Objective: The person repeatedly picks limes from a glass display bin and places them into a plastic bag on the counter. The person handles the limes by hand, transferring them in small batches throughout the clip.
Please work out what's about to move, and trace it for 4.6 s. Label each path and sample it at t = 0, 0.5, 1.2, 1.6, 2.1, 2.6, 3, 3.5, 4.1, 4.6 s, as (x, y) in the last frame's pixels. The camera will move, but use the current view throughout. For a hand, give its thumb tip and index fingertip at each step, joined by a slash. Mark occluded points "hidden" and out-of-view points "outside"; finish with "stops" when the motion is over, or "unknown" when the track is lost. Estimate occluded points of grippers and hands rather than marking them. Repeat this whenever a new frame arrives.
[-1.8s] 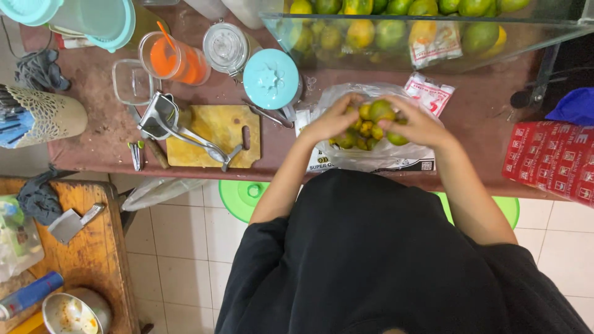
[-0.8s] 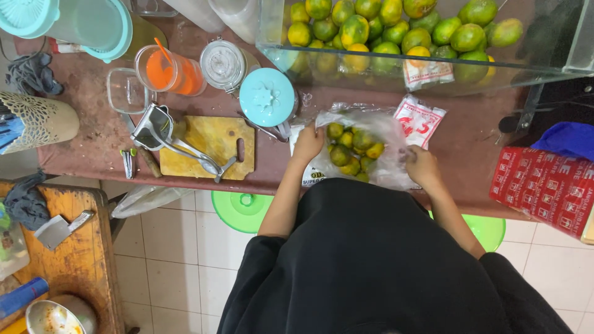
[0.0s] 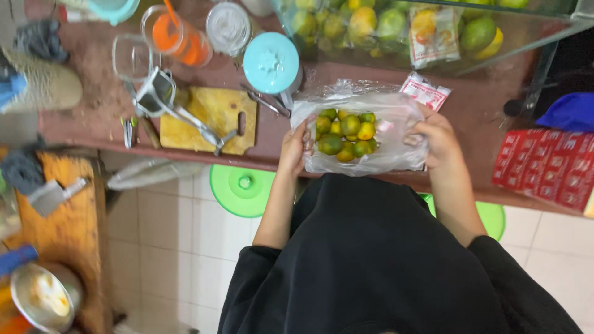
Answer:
clear plastic bag of limes: (360, 132) (373, 139) (379, 123) (369, 116) (362, 134) (359, 135) (356, 120) (356, 120) (368, 110) (367, 112)
large green lime: (351, 125) (390, 139) (390, 124) (380, 120) (375, 129) (370, 128) (368, 128) (387, 127) hidden hidden
left hand: (303, 122)/(313, 118) (314, 164)/(315, 160) (321, 138)/(309, 123) (336, 132)/(336, 114) (329, 146)/(327, 113) (327, 142)/(321, 118) (332, 120)/(325, 107) (384, 127)/(386, 118) (370, 138)/(358, 115) (361, 143)/(344, 127)
right hand: (410, 131)/(405, 100) (426, 113)/(420, 99) (432, 94)/(438, 76) (375, 134)/(368, 130) (369, 148)/(377, 118) (359, 139)/(378, 122) (360, 154)/(373, 111) (415, 133)/(416, 103) (404, 136)/(393, 123) (398, 136)/(388, 127)

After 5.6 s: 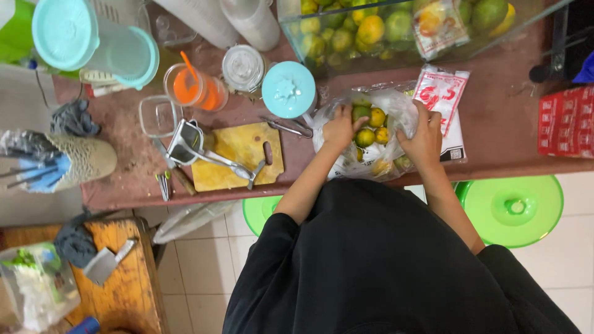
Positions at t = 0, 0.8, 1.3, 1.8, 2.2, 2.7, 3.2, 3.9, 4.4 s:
clear plastic bag of limes: (368, 133) (370, 125) (376, 128) (373, 134) (370, 134) (368, 132) (367, 134) (361, 126) (361, 120)
left hand: (366, 118)/(349, 107) (362, 148)/(361, 129) (370, 124)/(361, 102) (378, 113)/(360, 88) (375, 117)/(359, 94) (373, 122)/(364, 100) (370, 120)/(363, 105) (371, 110)/(366, 96) (376, 130)/(371, 115)
right hand: (398, 131)/(412, 102) (368, 129)/(358, 124) (407, 136)/(399, 101) (411, 152)/(394, 122) (412, 143)/(402, 118) (397, 128)/(400, 114) (404, 120)/(404, 117) (391, 131)/(386, 112) (392, 132)/(390, 110)

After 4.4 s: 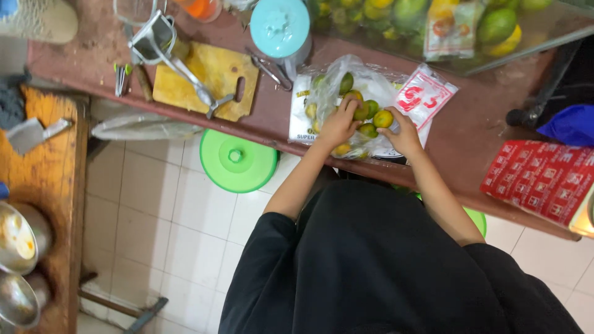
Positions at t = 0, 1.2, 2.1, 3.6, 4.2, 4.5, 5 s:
clear plastic bag of limes: (353, 107) (357, 117) (354, 122) (370, 114) (365, 114) (360, 115) (359, 119)
left hand: (362, 122)/(363, 105) (339, 125)/(341, 104) (337, 137)/(344, 117) (363, 153)/(362, 121) (355, 145)/(342, 128) (354, 144)/(338, 131) (330, 121)/(332, 94)
right hand: (377, 131)/(384, 108) (367, 129)/(367, 104) (350, 135)/(364, 125) (394, 150)/(391, 127) (367, 140)/(366, 115) (363, 136)/(361, 115) (346, 122)/(350, 101)

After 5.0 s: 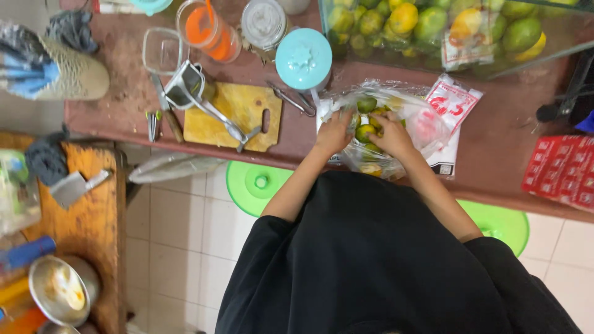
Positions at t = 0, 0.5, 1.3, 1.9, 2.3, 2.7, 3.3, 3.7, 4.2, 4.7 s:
clear plastic bag of limes: (381, 130) (387, 131) (385, 130) (384, 121) (385, 110) (389, 106) (389, 110) (388, 105) (388, 112) (394, 116)
yellow-green lime: hidden hidden hidden hidden hidden hidden (381, 148) (385, 148) (380, 152) (376, 111)
green lime: (365, 133) (371, 134) (367, 133) (396, 139) (401, 130) (403, 128) (406, 125) (400, 130) (408, 122) (404, 119)
left hand: (351, 135)/(350, 109) (345, 129)/(351, 122) (371, 141)/(367, 122) (380, 141)/(374, 124) (380, 147)/(368, 128) (386, 151)/(366, 136) (375, 157)/(366, 148) (384, 141)/(370, 146) (390, 163)/(365, 143) (385, 126)/(366, 100)
right hand: (369, 135)/(369, 114) (363, 144)/(372, 121) (385, 133)/(391, 114) (396, 150)/(397, 127) (399, 141)/(398, 119) (401, 137)/(398, 125) (402, 156)/(397, 141) (404, 138)/(399, 123) (409, 126)/(417, 115) (406, 112)/(404, 103)

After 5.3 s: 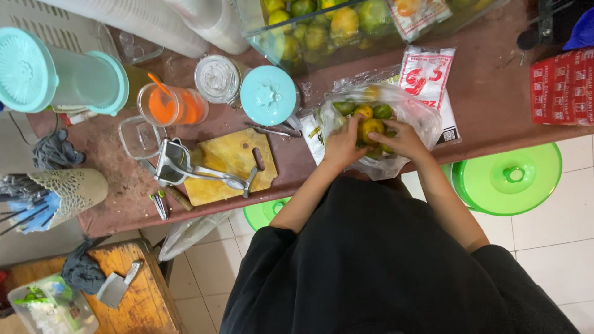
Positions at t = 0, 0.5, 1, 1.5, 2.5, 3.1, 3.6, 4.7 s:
clear plastic bag of limes: (379, 128) (379, 122) (385, 112) (381, 106) (383, 106) (390, 121) (390, 122) (391, 110)
yellow-green lime: (371, 130) (364, 141) (406, 117) (395, 133) hidden hidden hidden hidden
left hand: (367, 150)/(361, 117) (342, 141)/(343, 118) (388, 140)/(386, 127) (381, 142)/(375, 131) (377, 140)/(369, 107) (376, 143)/(371, 118) (367, 141)/(373, 124) outside
right hand: (372, 137)/(379, 124) (369, 153)/(366, 128) (409, 131)/(407, 106) (402, 142)/(392, 123) (385, 130)/(380, 113) (383, 137)/(380, 128) (387, 133)/(386, 125) outside

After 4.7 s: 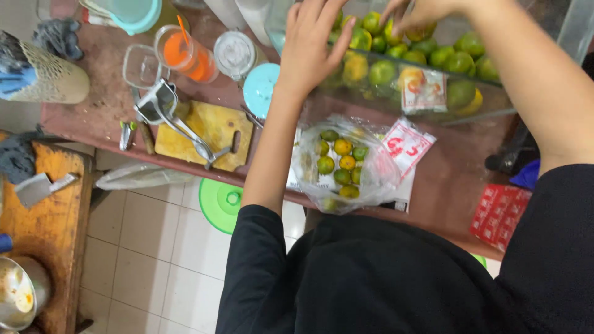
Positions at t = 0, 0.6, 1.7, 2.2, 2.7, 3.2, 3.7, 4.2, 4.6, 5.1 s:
clear plastic bag of limes: (345, 165) (345, 165) (345, 165) (345, 165) (345, 165) (345, 152) (338, 147) (329, 156) stops
big glossy green lime: hidden hidden outside (391, 55) hidden hidden hidden hidden hidden hidden
yellow-orange lime: (343, 147) (343, 147) (343, 147) (343, 147) (343, 147) (343, 147) (337, 132) (336, 136) (353, 163) (347, 166)
small green lime: (326, 165) (326, 165) (326, 165) (326, 165) (326, 165) (326, 165) (323, 149) (323, 157) (316, 159) (321, 158)
left hand: (351, 27)/outside (365, 17)/outside (355, 12)/outside outside (350, 110)/(344, 95) (344, 177)/(339, 156) (329, 158)/(326, 141) (327, 160)/(328, 145) (318, 165)/(321, 154) (320, 174)/(331, 158)
right hand: (393, 44)/(377, 37) (394, 91)/(374, 71) (414, 2)/outside (395, 58)/(382, 46) unknown

